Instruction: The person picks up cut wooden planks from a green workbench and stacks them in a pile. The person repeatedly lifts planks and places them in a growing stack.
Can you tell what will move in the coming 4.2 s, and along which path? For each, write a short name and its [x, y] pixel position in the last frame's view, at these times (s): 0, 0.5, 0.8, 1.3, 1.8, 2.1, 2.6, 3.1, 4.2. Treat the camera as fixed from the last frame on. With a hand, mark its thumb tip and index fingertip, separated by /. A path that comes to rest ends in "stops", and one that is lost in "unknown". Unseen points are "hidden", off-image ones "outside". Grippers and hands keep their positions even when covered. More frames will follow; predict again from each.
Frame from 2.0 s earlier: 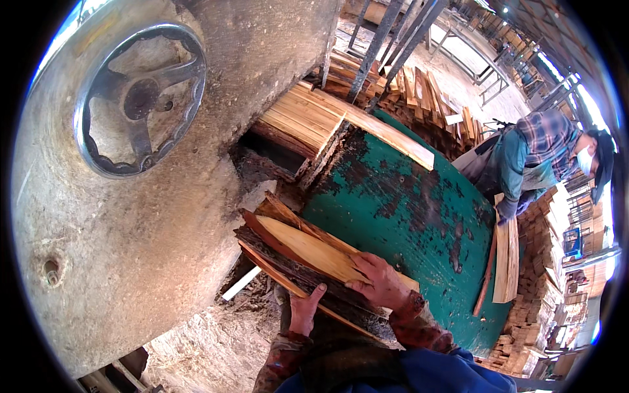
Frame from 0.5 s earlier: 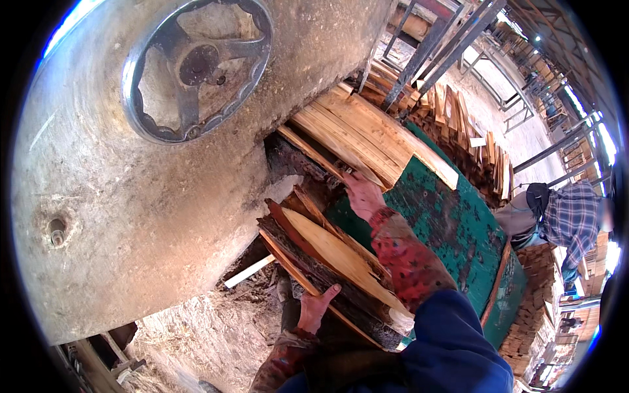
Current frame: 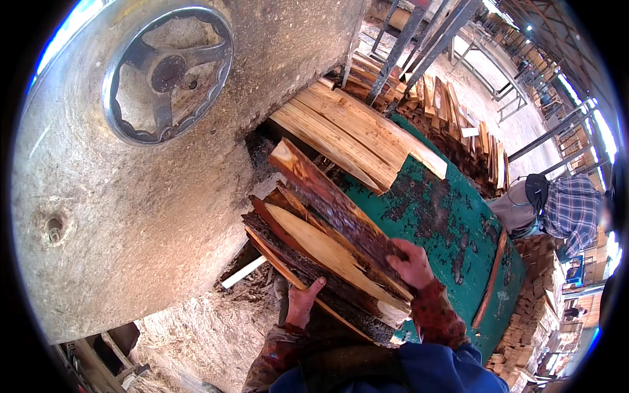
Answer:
bundle of bark-edged planks: [319, 265] [329, 265] [327, 268] [330, 263] [332, 260] [331, 263] [331, 263] [330, 267] [319, 263]
dark reddish bark slab: [339, 216] [321, 275] [322, 276] [314, 262] [312, 259] [309, 262] [307, 260] [312, 262] [314, 269]
pale wooden plank: hidden hidden hidden hidden [408, 125] [408, 125] [408, 125] [408, 125] [342, 221]
left hand: [323, 280]/[312, 268] [302, 284]/[308, 277] [309, 283]/[308, 276] [317, 283]/[316, 275] [316, 283]/[315, 276] [312, 282]/[310, 274] [319, 281]/[317, 273] [314, 281]/[313, 273] [321, 281]/[313, 270]
right hand: [389, 258]/[389, 243] [379, 317]/[382, 301] [378, 309]/[387, 286] [335, 308]/[344, 275] [331, 307]/[342, 273] [328, 306]/[341, 272] [331, 305]/[343, 270] [334, 303]/[345, 271] [343, 241]/[348, 222]

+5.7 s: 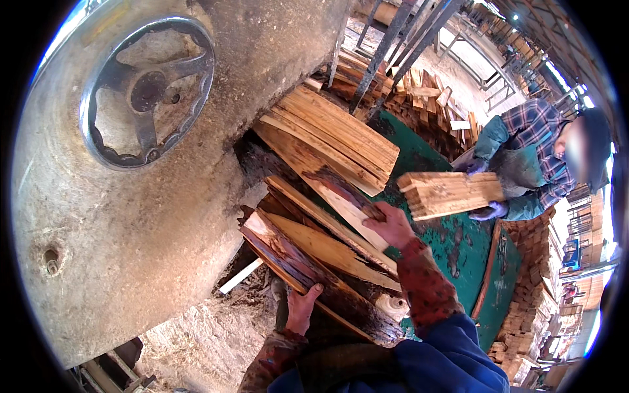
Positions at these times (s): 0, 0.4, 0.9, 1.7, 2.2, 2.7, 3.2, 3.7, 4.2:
pale wooden plank: [332, 226] [341, 224] [345, 225] [380, 245] [379, 245] [380, 243] [380, 239] [368, 232] [350, 224]
plank with dark bark patch: [322, 184] [334, 246] [337, 253] [322, 259] [318, 261] [317, 260] [324, 262] hidden hidden
narrow reddish bark strip: [488, 268] [488, 268] [488, 268] [488, 268] [454, 296] [455, 302] [499, 232] [364, 244] [322, 247]
left hand: [320, 285]/[310, 273] [318, 285]/[309, 275] [309, 285]/[301, 276] [291, 278]/[290, 271] [290, 277]/[288, 269] [289, 280]/[289, 273] [295, 284]/[293, 276] [305, 284]/[295, 280] [305, 287]/[296, 280]
right hand: [364, 222]/[370, 209] [394, 286]/[397, 274] [373, 292]/[384, 266] [421, 281]/[428, 273] [440, 291]/[458, 289] [459, 294]/[463, 290] [478, 277]/[484, 270] [376, 277]/[372, 264] [363, 257]/[359, 239]

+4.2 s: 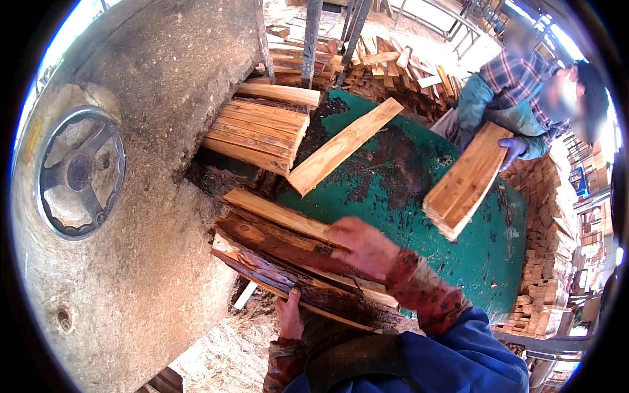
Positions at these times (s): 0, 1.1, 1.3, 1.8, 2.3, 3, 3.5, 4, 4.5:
pale wooden plank: [300, 223] [314, 227] [299, 218] hidden hidden hidden hidden hidden hidden
narrow reddish bark strip: [295, 248] [305, 249] [307, 248] [307, 257] hidden hidden hidden hidden hidden
broad pale plank: [344, 146] [371, 210] [359, 225] [292, 228] [288, 234] [308, 242] stops
brown wooden plank: hidden [261, 171] [261, 171] [261, 171] [268, 179] [305, 223] [317, 224] [318, 224] [308, 219]
right hand: [337, 249]/[329, 231] [374, 228]/[372, 202] [374, 244]/[371, 215] [299, 244]/[309, 224] [305, 202]/[295, 180] [374, 250]/[365, 237] [350, 281]/[352, 249] [351, 282]/[352, 250] [342, 153]/[349, 137]

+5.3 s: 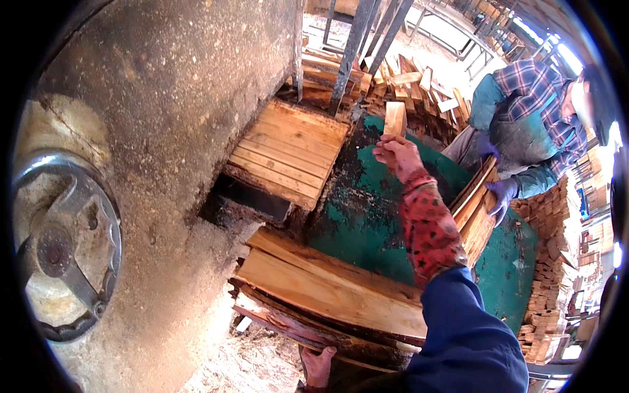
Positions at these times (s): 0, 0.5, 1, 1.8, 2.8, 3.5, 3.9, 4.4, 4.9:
bundle of bark-edged planks: [329, 305] [336, 306] [341, 309] [336, 310] [330, 310] [340, 302] [339, 299] [342, 299] [343, 305]
dark reddish bark slab: [319, 334] [323, 334] [325, 328] stops
broad pale plank: [329, 295] [337, 293] [325, 291] [318, 282] hidden hidden hidden hidden hidden
brown wooden plank: [334, 267] [346, 273] [362, 275] hidden hidden hidden hidden hidden hidden
thin curved bark-edged plank: [395, 128] [426, 215] [400, 324] [369, 307] [324, 288] hidden hidden hidden hidden
wide rough bark slab: hidden hidden hidden [309, 208] [292, 234] [348, 294] [347, 291] [347, 294] [352, 301]
narrow rough bark strip: hidden hidden hidden hidden [300, 200] [395, 255] [382, 233] [356, 264] [352, 268]
left hand: [333, 347]/[322, 336] [329, 340]/[319, 330] [317, 336]/[305, 327] [323, 334]/[311, 323] [333, 335]/[317, 322] [328, 334]/[313, 323] [326, 333]/[309, 321] [326, 334]/[313, 324] [316, 334]/[307, 327]
right hand: [385, 144]/[380, 139] [436, 275]/[427, 274] [431, 337]/[418, 332] [418, 336]/[409, 321] [343, 246]/[342, 240] [430, 281]/[434, 253] [447, 265]/[442, 245] [410, 294]/[399, 273] [404, 325]/[396, 272]

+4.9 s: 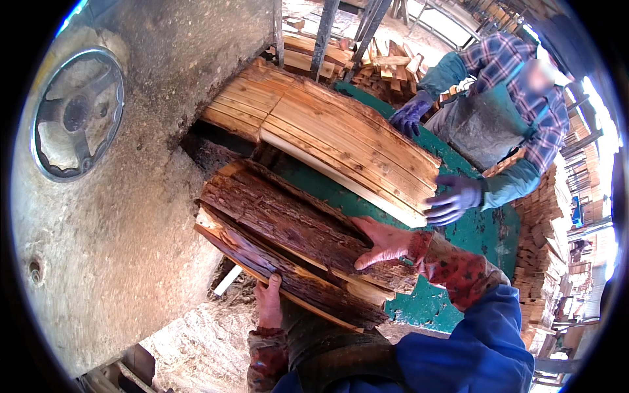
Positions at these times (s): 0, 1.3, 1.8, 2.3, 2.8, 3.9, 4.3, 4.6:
bundle of bark-edged planks: [300, 244] [293, 276] [291, 287] [308, 314] [383, 335] outside outside outside
wide rough bark slab: [303, 231] [295, 279] [292, 298] [311, 329] [392, 352] outside outside outside
left hand: [273, 273]/[269, 271] [252, 288]/[270, 276] [252, 298]/[269, 288] [265, 331]/[284, 315] [329, 360]/[326, 332] outside outside outside
right hand: [356, 266]/[355, 216] [327, 316]/[341, 278] [326, 327]/[339, 294] [333, 365]/[349, 328] outside/[395, 359] unknown

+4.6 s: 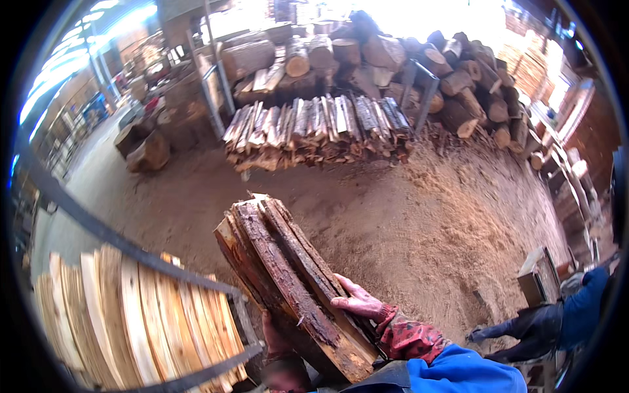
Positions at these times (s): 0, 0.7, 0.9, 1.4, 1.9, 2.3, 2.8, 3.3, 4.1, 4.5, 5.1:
bundle of bark-edged planks: [295, 285] [293, 187] [297, 176] [303, 155] [274, 119] [279, 122] [278, 123] [278, 123] [278, 123] hidden hidden
wide rough bark slab: [295, 285] [296, 180] [299, 166] [308, 146] [279, 113] hidden hidden hidden hidden hidden hidden
left hand: [264, 311]/[281, 302] [266, 193]/[279, 192] [274, 174]/[286, 176] [284, 151]/[294, 156] [260, 111]/[267, 119] [277, 124]/[264, 122] [274, 136]/[264, 125] [265, 147]/[256, 140] [300, 184]/[294, 185] [335, 184]/[330, 182] [355, 231]/[351, 229]
right hand: [333, 302]/[335, 274] [316, 181]/[319, 180] [321, 165]/[323, 168] [320, 145]/[323, 150] [288, 119]/[293, 123] [282, 134]/[291, 129] [283, 142]/[289, 137] [317, 195]/[326, 201] [328, 260]/[329, 270] [270, 260]/[264, 264] [282, 300]/[277, 300]

